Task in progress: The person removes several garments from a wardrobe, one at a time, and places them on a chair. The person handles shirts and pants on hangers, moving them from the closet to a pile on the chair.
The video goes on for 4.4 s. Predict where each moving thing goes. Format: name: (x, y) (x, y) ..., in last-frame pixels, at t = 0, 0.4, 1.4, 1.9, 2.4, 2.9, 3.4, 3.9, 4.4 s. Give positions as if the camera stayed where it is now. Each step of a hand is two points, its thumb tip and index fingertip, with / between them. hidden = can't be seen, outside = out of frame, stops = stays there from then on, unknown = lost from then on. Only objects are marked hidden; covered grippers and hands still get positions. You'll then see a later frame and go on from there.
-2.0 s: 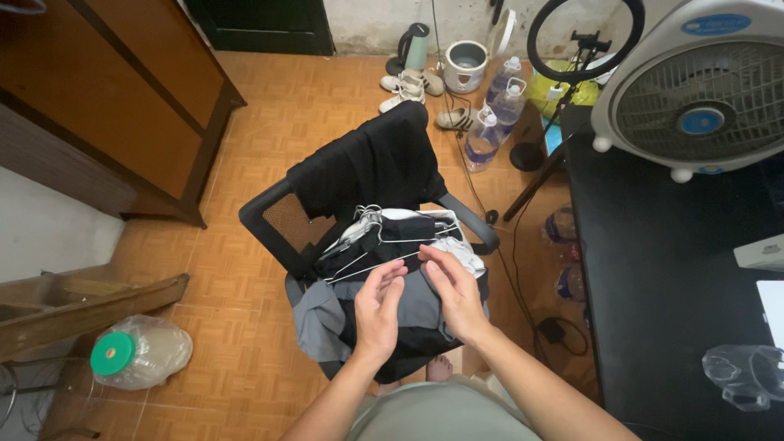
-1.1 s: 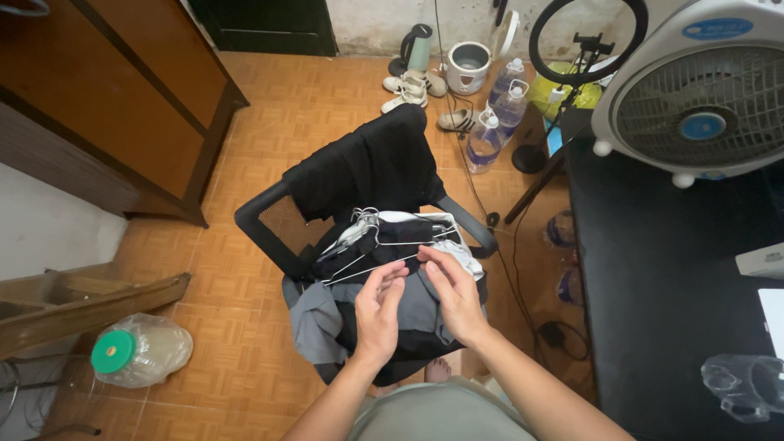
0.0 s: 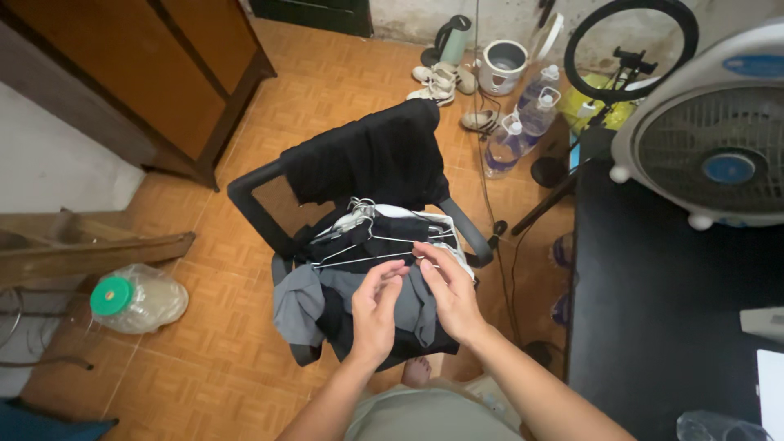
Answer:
left hand: (396, 280)/(403, 264) (376, 282)/(376, 262) (156, 284)/(167, 263) (140, 238)/(137, 219) (169, 84)/(168, 77) outside outside outside outside
right hand: (425, 266)/(416, 247) (397, 269)/(394, 243) (204, 258)/(201, 241) (190, 220)/(193, 199) (214, 94)/(216, 80) (212, 2)/outside outside outside outside

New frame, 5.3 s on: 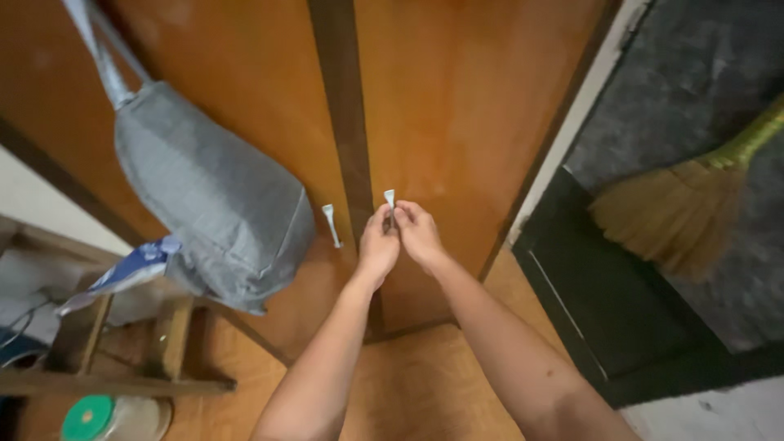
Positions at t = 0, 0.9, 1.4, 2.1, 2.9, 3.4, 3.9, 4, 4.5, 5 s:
brown wooden wardrobe door: (459, 135) (484, 143) (556, 159) (653, 159) (667, 119) stops
left hand: (394, 223)/(393, 204) (418, 274)/(426, 260) (458, 289)/(470, 282) (445, 277)/(459, 267) (556, 356)/(572, 349) (452, 232)/(451, 231) (456, 143)/(451, 132) (457, 124)/(451, 110) (448, 21)/(433, 6) outside
right hand: (397, 209)/(395, 202) (423, 257)/(425, 255) (481, 296)/(491, 279) (532, 291)/(561, 274) (460, 278)/(471, 271) (476, 214)/(488, 199) (508, 63)/(531, 30) (519, 30)/(538, 1) outside outside

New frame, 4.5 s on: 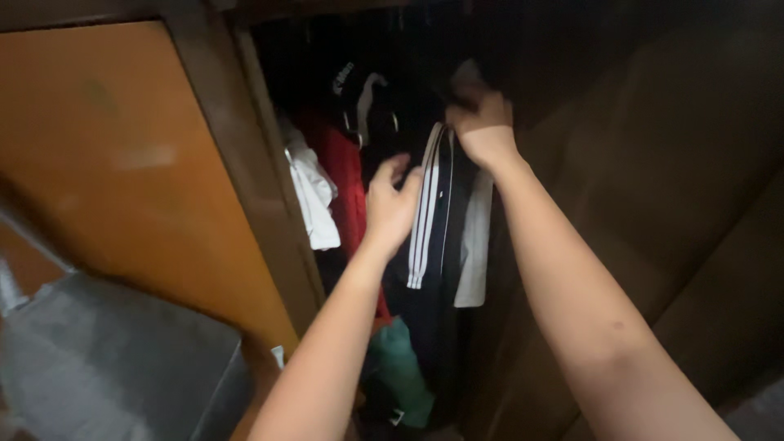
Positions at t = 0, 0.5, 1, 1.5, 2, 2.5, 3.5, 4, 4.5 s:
left hand: (418, 169)/(404, 154) (391, 108)/(376, 139) (407, 133)/(402, 159) (380, 84)/(368, 72) (378, 93)/(354, 64) (364, 101)/(342, 70) (441, 125)/(411, 97) unknown
right hand: (451, 112)/(457, 90) (421, 84)/(453, 72) (399, 86)/(400, 82) (395, 62)/(387, 71) (378, 68)/(372, 75) (385, 62)/(381, 58) (411, 71)/(402, 72) unknown

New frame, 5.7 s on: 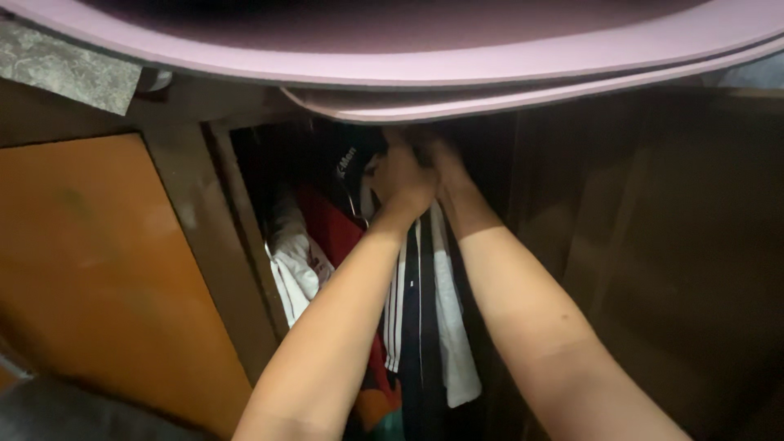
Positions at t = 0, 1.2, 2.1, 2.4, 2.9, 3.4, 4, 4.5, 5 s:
navy white-striped track pants on a wire hanger: (407, 318) (407, 318) (396, 324) (392, 329) (390, 327) (385, 324) (388, 320) (397, 333) (406, 410)
left hand: (434, 157)/(384, 122) (417, 151)/(396, 127) (407, 146)/(393, 144) (394, 151)/(391, 149) (387, 148)/(393, 148) (392, 152)/(398, 153) (406, 148)/(401, 147) (399, 150)/(395, 150) (409, 216)/(407, 216)
right hand: (417, 134)/(407, 129) (408, 129)/(399, 130) (414, 126)/(403, 126) (409, 121)/(406, 122) (407, 103)/(403, 107) (401, 97)/(400, 104) (413, 99)/(409, 102) (411, 135)/(404, 129) (411, 294)/(416, 259)

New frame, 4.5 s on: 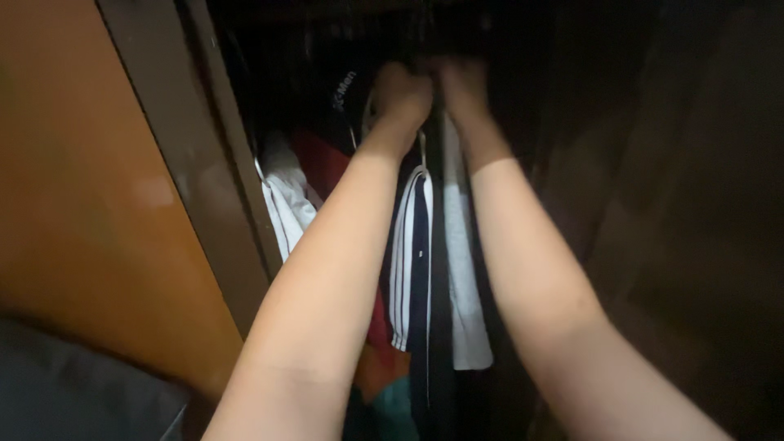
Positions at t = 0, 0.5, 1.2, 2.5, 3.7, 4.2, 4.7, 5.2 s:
navy white-striped track pants on a wire hanger: (414, 276) (427, 349) outside outside hidden hidden hidden hidden
left hand: (425, 73)/(419, 77) (440, 138)/(436, 140) (479, 364)/(484, 380) outside unknown
right hand: (438, 59)/(429, 55) (440, 225)/(447, 186) outside/(484, 437) outside unknown

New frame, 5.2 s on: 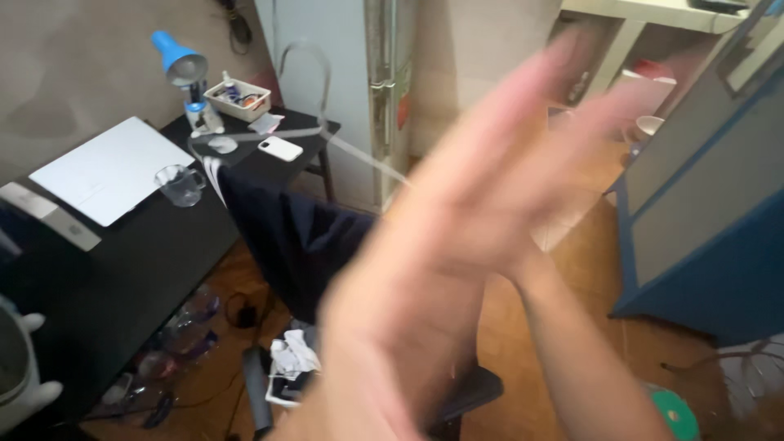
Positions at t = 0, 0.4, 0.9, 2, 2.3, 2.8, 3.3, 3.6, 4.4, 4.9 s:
navy white-striped track pants on a wire hanger: (294, 245) (362, 273) (374, 318) (369, 336) (367, 346) (367, 354) (368, 365) (368, 365) hidden hidden
left hand: (535, 431)/(475, 172) (338, 296)/(335, 286) (318, 317)/(317, 307) (329, 385)/(331, 385) (330, 403)/(330, 399) (332, 396)/(349, 387) (442, 363)/(461, 352) outside unknown
right hand: (432, 206)/(423, 191) (428, 211)/(420, 202) (413, 303)/(406, 301) (431, 371)/(429, 372) (429, 383)/(427, 382) (421, 381)/(419, 371) (482, 386)/(475, 377) outside unknown

